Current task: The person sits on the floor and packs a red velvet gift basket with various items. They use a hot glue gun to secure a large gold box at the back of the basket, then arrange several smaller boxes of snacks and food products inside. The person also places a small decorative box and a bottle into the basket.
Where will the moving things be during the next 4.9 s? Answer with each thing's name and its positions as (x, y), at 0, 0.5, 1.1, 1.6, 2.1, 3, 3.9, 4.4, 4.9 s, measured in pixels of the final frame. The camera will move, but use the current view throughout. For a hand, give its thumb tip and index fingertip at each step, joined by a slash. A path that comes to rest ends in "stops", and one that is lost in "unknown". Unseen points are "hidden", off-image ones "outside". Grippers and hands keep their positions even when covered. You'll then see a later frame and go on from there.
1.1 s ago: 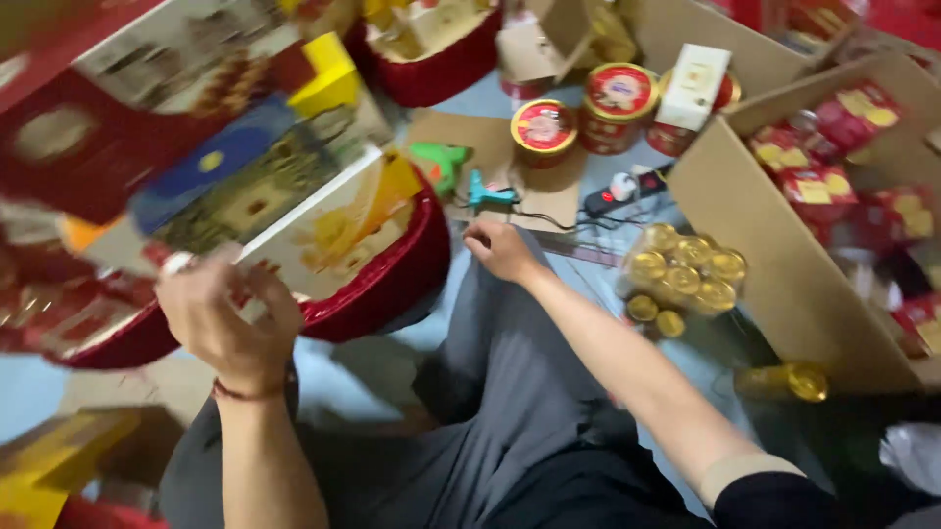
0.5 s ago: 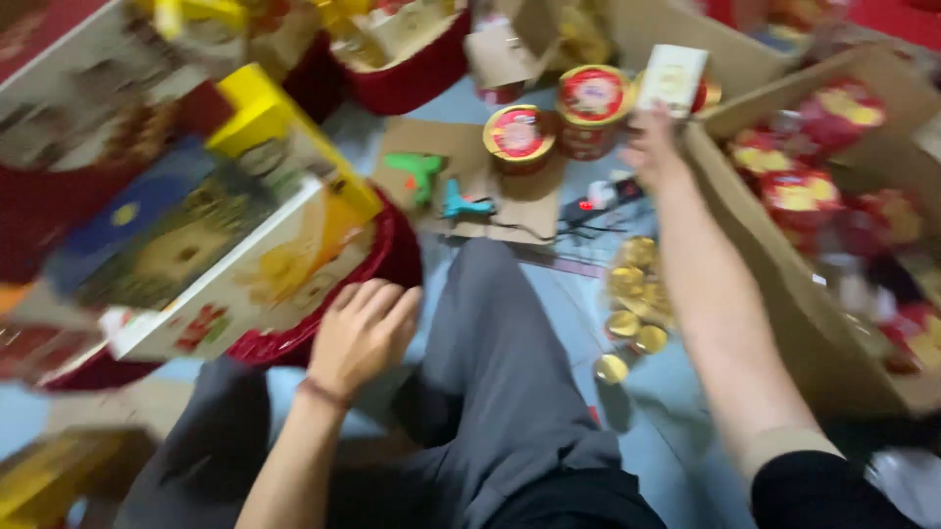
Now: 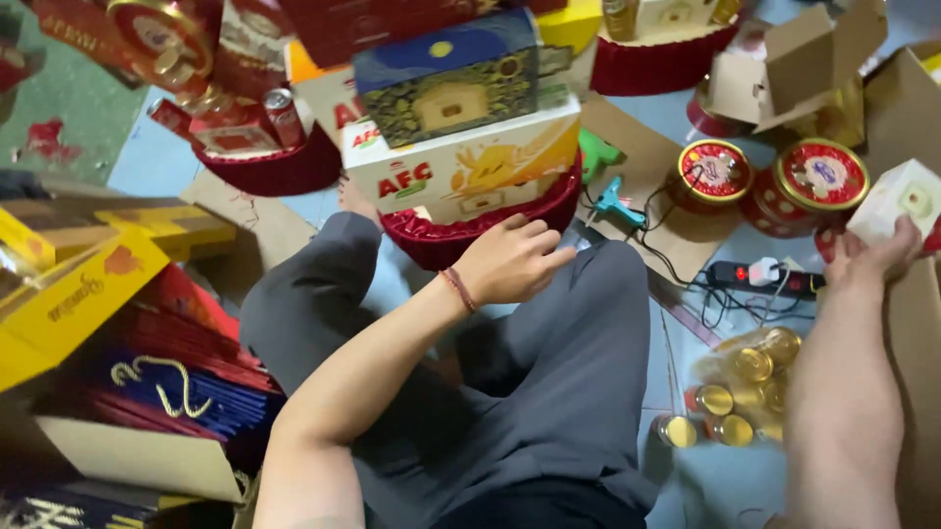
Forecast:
white box with gold emblem: (900, 206) (907, 133) (739, 24) outside (606, 4) (607, 71) (578, 77) (580, 77) (581, 69)
blue box with gold pattern: (445, 81) (445, 81) (480, 98) (449, 64) (436, 74) (411, 134) (399, 116) (398, 117) (393, 108)
left hand: (550, 263)/(560, 251) (515, 157)/(530, 128) (450, 143)/(402, 93) (430, 137)/(372, 129) (411, 138)/(360, 135) (378, 164)/(344, 125) (407, 146)/(301, 95) (404, 146)/(297, 100) (405, 139)/(289, 94)
right hand: (907, 221)/(906, 219) (925, 183)/(931, 176) (726, 146)/(750, 56) (637, 100)/(689, 1) (624, 92)/(669, 2) (672, 108)/(687, 2) (611, 108)/(669, 14) (625, 112)/(662, 26) (615, 113)/(670, 20)

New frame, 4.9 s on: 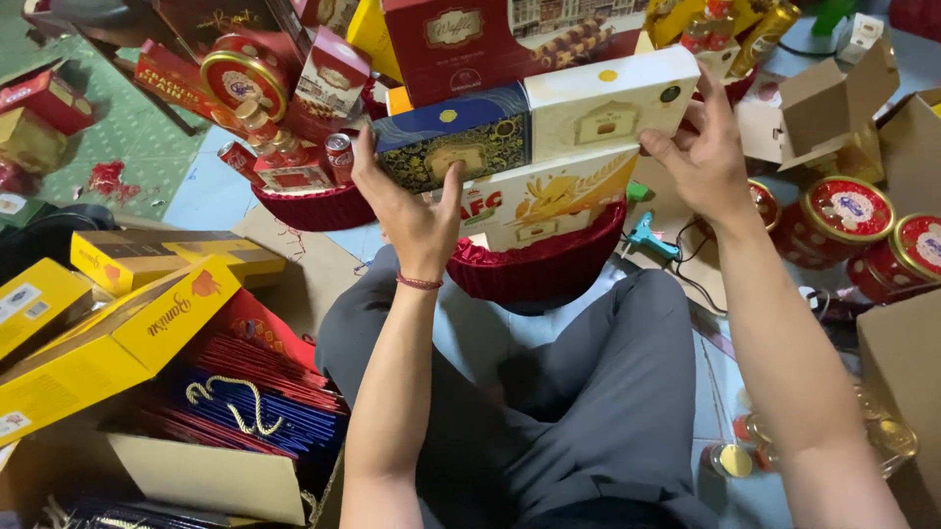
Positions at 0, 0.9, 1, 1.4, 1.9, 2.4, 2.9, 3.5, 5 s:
white box with gold emblem: (612, 103) (519, 121) stops
left hand: (459, 165)/(368, 127) (634, 266)/(649, 258) (620, 280)/(635, 268) (625, 319)/(647, 295) (856, 473)/outside (933, 498)/outside (910, 502)/outside outside outside
right hand: (644, 140)/(691, 61) (773, 227)/(819, 167) (824, 253)/(856, 202) outside outside outside outside outside outside

